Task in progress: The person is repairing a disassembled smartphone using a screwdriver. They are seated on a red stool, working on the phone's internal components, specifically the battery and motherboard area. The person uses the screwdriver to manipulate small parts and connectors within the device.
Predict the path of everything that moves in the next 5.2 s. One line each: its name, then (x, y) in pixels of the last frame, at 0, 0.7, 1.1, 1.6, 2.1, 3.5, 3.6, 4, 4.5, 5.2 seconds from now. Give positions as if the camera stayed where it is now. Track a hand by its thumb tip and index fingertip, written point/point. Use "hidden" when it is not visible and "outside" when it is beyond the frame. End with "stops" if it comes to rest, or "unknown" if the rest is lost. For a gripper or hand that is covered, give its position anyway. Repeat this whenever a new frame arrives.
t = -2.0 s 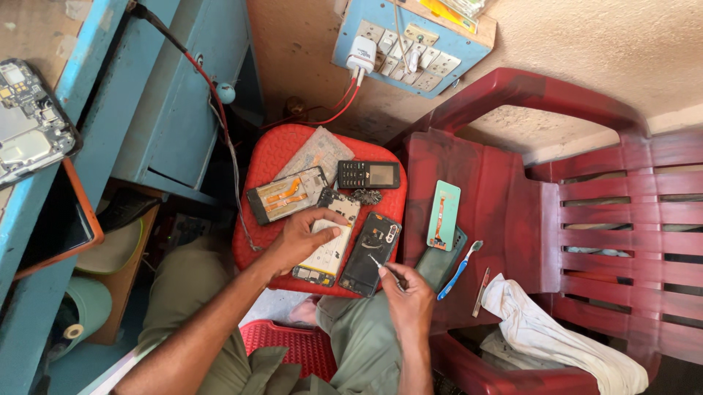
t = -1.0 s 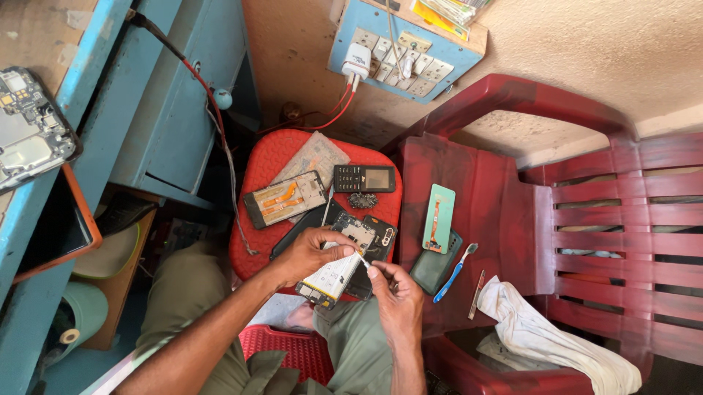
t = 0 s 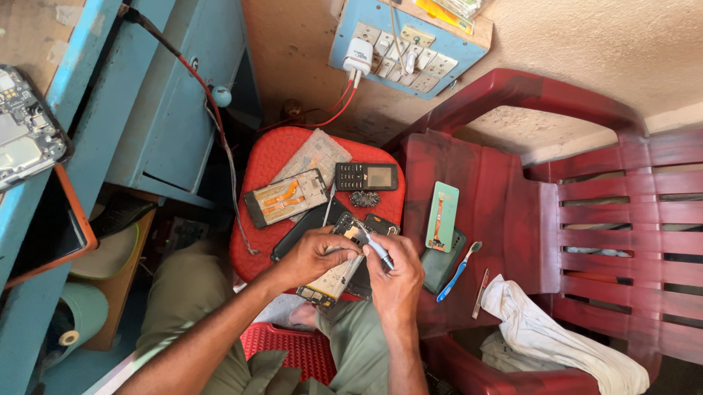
small light-blue screwdriver: (378, 249) (376, 247) (376, 243) (374, 242) (375, 242) (377, 243) (378, 244) (387, 257) (397, 261) (378, 270)
right hand: (368, 247)/(374, 235) (365, 246)/(372, 233) (371, 239)/(377, 232) (364, 241)/(376, 235) (366, 240)/(379, 237) (366, 242)/(377, 237) (369, 243)/(381, 239) (376, 255)/(388, 246) (391, 260)/(396, 257) (373, 266)/(375, 261)

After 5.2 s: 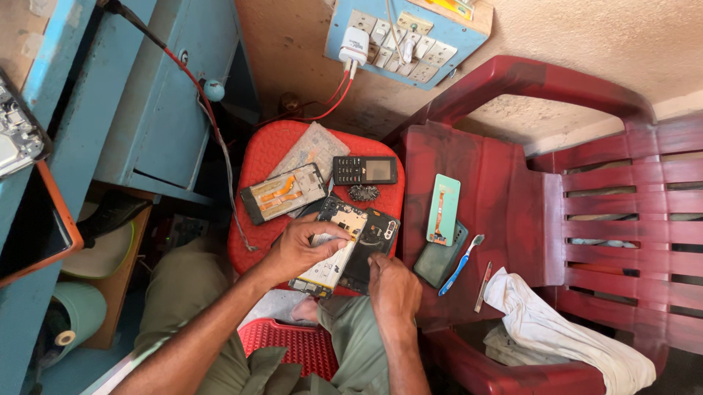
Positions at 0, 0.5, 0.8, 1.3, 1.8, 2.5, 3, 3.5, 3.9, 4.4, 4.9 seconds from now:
opened smartphone with exposed white battery: (328, 249) (328, 248) (330, 259) (330, 264) (334, 257) (332, 248) (334, 251) (333, 252) (332, 251) stops
small light-blue screwdriver: (378, 264) (383, 261) (373, 264) (363, 265) (383, 259) (399, 260) (392, 259) (379, 247) (374, 236) (369, 234) (364, 232)
left hand: (344, 246)/(346, 239) (343, 239)/(346, 234) (346, 246)/(349, 246) (344, 245)/(348, 249) (346, 248)/(352, 243) (341, 240)/(346, 221) (343, 244)/(358, 227) (342, 247)/(357, 231) (343, 244)/(352, 229) stops
right hand: (372, 260)/(374, 255) (378, 254)/(380, 251) (355, 252)/(358, 238) (352, 252)/(353, 248) (377, 253)/(380, 251) (391, 267)/(400, 241) (387, 263)/(392, 245) (374, 244)/(377, 233) (365, 230)/(373, 220) (361, 234)/(368, 218) (350, 235)/(373, 212)

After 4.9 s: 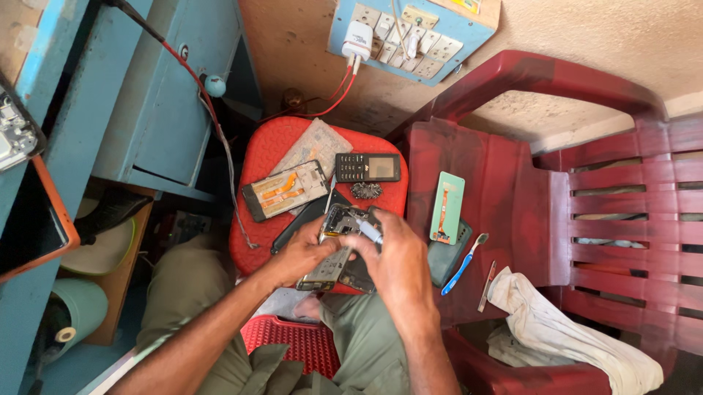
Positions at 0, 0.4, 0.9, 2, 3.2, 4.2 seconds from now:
small light-blue screwdriver: (368, 229) (365, 227) (363, 226) (396, 241) (380, 233) (360, 221)
left hand: (344, 238)/(352, 231) (343, 228)/(352, 228) (340, 228)/(350, 227) (339, 221)/(357, 222) (342, 225)/(359, 218) (343, 229)/(353, 214)
right hand: (354, 233)/(377, 210) (358, 226)/(361, 215) (347, 225)/(368, 209) (388, 242)/(398, 229) (375, 235)/(381, 226) (359, 235)/(344, 218)

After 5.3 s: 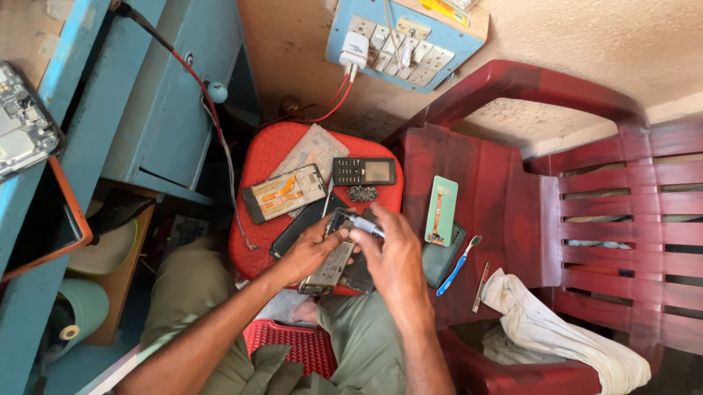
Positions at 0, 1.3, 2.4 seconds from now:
opened smartphone with exposed white battery: (332, 253) (325, 245) (320, 239)
small light-blue screwdriver: (367, 226) (389, 246) (388, 276)
left hand: (345, 232)/(353, 225) (334, 222)/(343, 210) (319, 203)/(337, 205)
right hand: (357, 232)/(374, 207) (389, 253)/(393, 237) (384, 275)/(390, 274)

